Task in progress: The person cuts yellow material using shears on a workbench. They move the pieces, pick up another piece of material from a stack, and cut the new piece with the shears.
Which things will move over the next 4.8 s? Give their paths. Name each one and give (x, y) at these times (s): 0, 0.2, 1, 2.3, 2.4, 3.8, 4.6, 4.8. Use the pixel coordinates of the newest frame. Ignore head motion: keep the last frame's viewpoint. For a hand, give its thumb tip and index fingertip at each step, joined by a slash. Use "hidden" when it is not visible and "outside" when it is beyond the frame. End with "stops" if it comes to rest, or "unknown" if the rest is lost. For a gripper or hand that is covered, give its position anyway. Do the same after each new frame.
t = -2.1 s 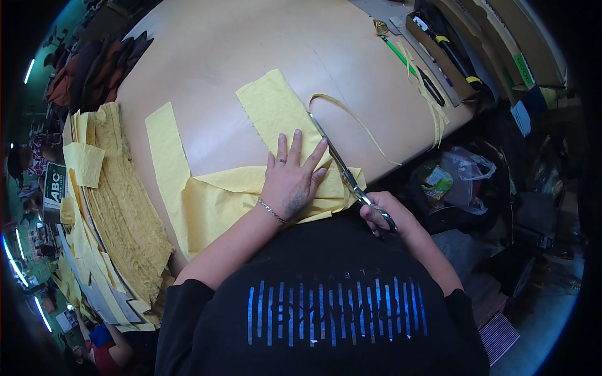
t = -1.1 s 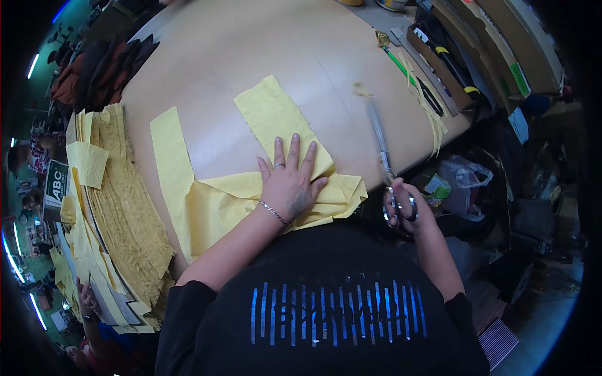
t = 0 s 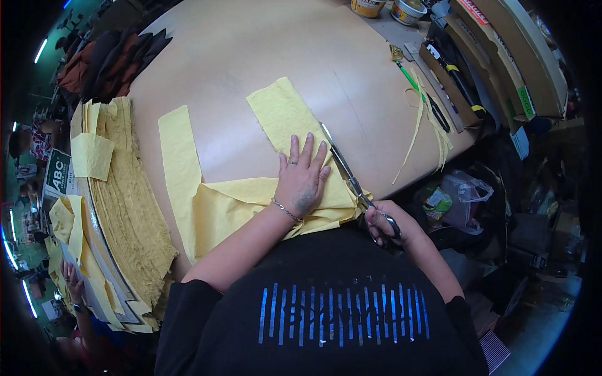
large metal shears: (354, 184) (351, 183) (352, 186) (353, 184) (353, 181) (351, 176) (347, 164) (349, 166)
right hand: (370, 210)/(371, 228) (366, 209)/(368, 226) (360, 216)/(368, 230) (362, 214)/(367, 228) (362, 212)/(365, 226) (356, 201)/(361, 216) (349, 183)/(352, 204) (348, 184)/(354, 206)

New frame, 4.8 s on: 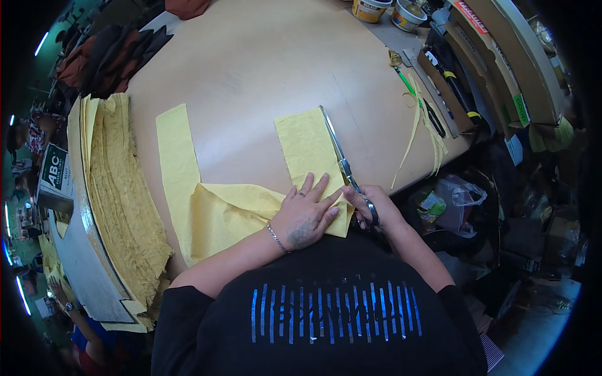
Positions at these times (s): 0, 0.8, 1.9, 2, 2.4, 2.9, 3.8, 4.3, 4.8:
large metal shears: (346, 168) (382, 88) (364, 99) (364, 98) (337, 130) (416, 179) (394, 224) (397, 230) (392, 221)
U-shaped yellow fabric piece: (252, 203) (255, 200) (261, 108) (259, 110) (207, 141) (212, 151) (220, 150) (222, 151) (223, 154)
right hand: (345, 187)/(350, 208) (365, 132)/(395, 125) (368, 123)/(386, 117) (368, 123)/(386, 117) (346, 159)/(364, 147) (401, 210)/(417, 206) (396, 255)/(394, 262) (397, 262)/(395, 266) (391, 253)/(391, 259)

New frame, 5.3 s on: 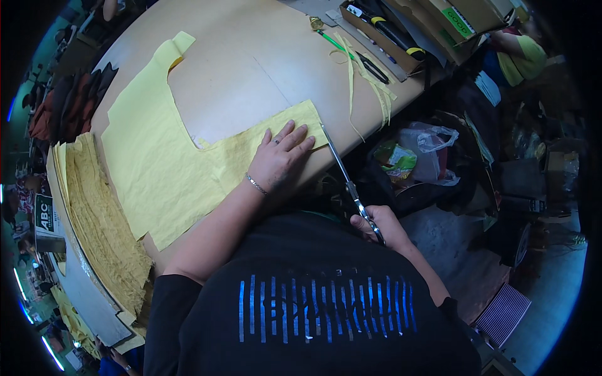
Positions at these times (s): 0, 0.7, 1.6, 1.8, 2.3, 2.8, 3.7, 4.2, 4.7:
large metal shears: (352, 189) (347, 180) (338, 162) (338, 160) (343, 160) (371, 101) (317, 173) (290, 163) (302, 175)
U-shaped yellow fabric piece: (167, 158) (165, 160) (165, 163) (164, 165) (165, 161) (171, 158) (155, 98) (142, 120) (149, 114)
left hand: (300, 157)/(310, 139) (305, 171)/(318, 147) (304, 169)/(320, 147) (303, 170)/(319, 149) (304, 173)/(319, 150) (177, 151)/(159, 148) (151, 105)/(143, 98) (226, 191)/(216, 181) (219, 190)/(213, 178)
right hand: (349, 217)/(365, 228) (345, 209)/(360, 222) (339, 194)/(352, 203) (342, 189)/(351, 201) (343, 187)/(357, 201) (354, 140)/(379, 133) (325, 212)/(334, 203) (308, 191)/(334, 185) (323, 204)/(347, 192)

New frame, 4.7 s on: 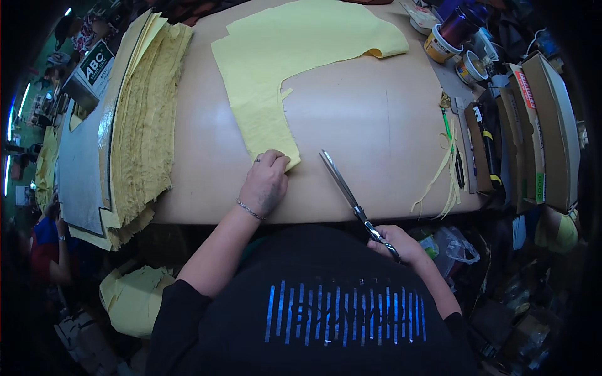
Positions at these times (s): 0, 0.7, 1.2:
large metal shears: (358, 211) (336, 197) (337, 196)
left hand: (283, 173)/(287, 160) (296, 185)/(305, 165) (297, 186)/(306, 167)
right hand: (362, 247)/(380, 247) (340, 228)/(361, 239) (337, 225)/(359, 237)

